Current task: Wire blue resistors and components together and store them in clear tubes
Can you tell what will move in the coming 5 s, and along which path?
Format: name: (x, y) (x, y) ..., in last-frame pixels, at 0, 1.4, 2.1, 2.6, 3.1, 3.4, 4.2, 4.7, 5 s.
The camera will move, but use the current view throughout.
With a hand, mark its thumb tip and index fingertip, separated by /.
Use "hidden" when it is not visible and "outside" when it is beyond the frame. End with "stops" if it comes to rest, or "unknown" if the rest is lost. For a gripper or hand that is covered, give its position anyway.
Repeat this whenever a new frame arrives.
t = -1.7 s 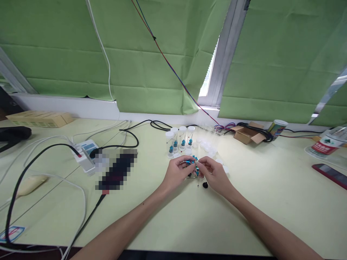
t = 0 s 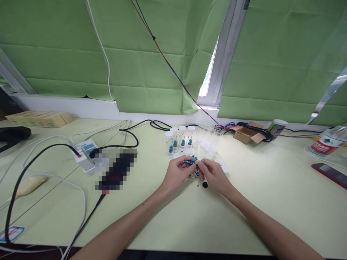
left hand: (198, 164)/(197, 163) (196, 164)/(195, 162) (198, 165)/(197, 163) (195, 161)/(197, 163) (192, 157)/(196, 164) stops
right hand: (199, 162)/(200, 174) (197, 165)/(196, 167) (199, 162)/(200, 175) (198, 165)/(197, 166) (198, 165)/(198, 166) (198, 164)/(198, 167) (199, 161)/(202, 175) (196, 167)/(196, 164) (196, 166)/(196, 166)

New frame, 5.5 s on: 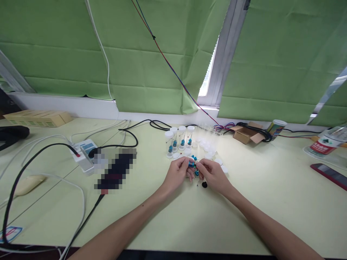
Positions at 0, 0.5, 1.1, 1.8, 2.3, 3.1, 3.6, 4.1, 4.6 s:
left hand: (192, 158)/(196, 165) (190, 157)/(195, 162) (190, 157)/(193, 163) (192, 158)/(195, 164) (191, 157)/(194, 163) (192, 158)/(194, 164) (193, 159)/(195, 164) (191, 158)/(193, 163) (181, 150)/(193, 160)
right hand: (197, 163)/(201, 175) (196, 165)/(195, 164) (195, 166)/(196, 166) (198, 162)/(201, 175) (197, 164)/(197, 163) (196, 164)/(198, 171) (198, 162)/(203, 177) (195, 166)/(195, 165) (195, 167)/(195, 165)

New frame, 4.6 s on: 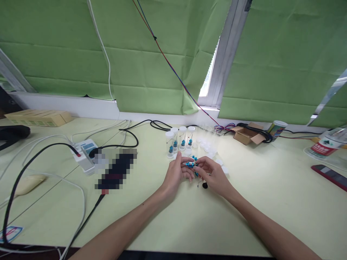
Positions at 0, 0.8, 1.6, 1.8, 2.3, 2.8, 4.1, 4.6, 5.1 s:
right hand: (195, 167)/(195, 166) (196, 167)/(195, 170) (195, 167)/(195, 167) (195, 169)/(195, 167) (195, 169)/(195, 170) (196, 167)/(197, 174) (196, 167)/(197, 176) (195, 167)/(196, 172) (195, 169)/(196, 173)

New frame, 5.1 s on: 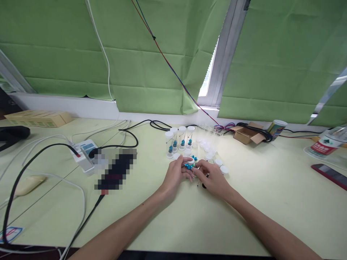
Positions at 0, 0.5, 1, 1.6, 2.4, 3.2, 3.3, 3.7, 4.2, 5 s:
right hand: (194, 169)/(196, 173) (195, 167)/(200, 178) (193, 170)/(194, 170) (196, 165)/(202, 179) (195, 168)/(197, 174) (194, 169)/(195, 170) (193, 172)/(195, 170) (194, 170)/(196, 172) (195, 167)/(201, 178) (193, 170)/(198, 177)

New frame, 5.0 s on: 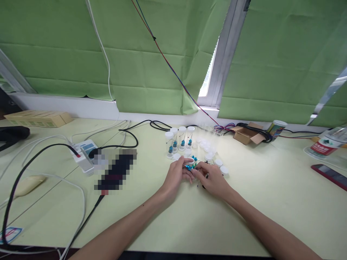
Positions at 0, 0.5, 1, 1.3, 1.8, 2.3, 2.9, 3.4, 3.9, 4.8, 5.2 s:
right hand: (193, 170)/(198, 177) (194, 169)/(201, 179) (194, 170)/(202, 180) (193, 171)/(201, 180) (193, 171)/(201, 180) (193, 170)/(202, 179) (194, 169)/(203, 180) (194, 168)/(204, 181) (194, 167)/(202, 181) (193, 171)/(195, 176) (193, 171)/(196, 175)

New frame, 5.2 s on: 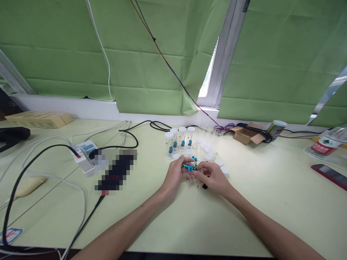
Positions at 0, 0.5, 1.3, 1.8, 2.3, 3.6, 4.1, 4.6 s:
right hand: (193, 171)/(196, 176) (193, 172)/(195, 174) (196, 166)/(200, 181) (195, 166)/(198, 181) (194, 171)/(195, 174) (194, 171)/(194, 174) (195, 167)/(201, 181) (194, 172)/(195, 174)

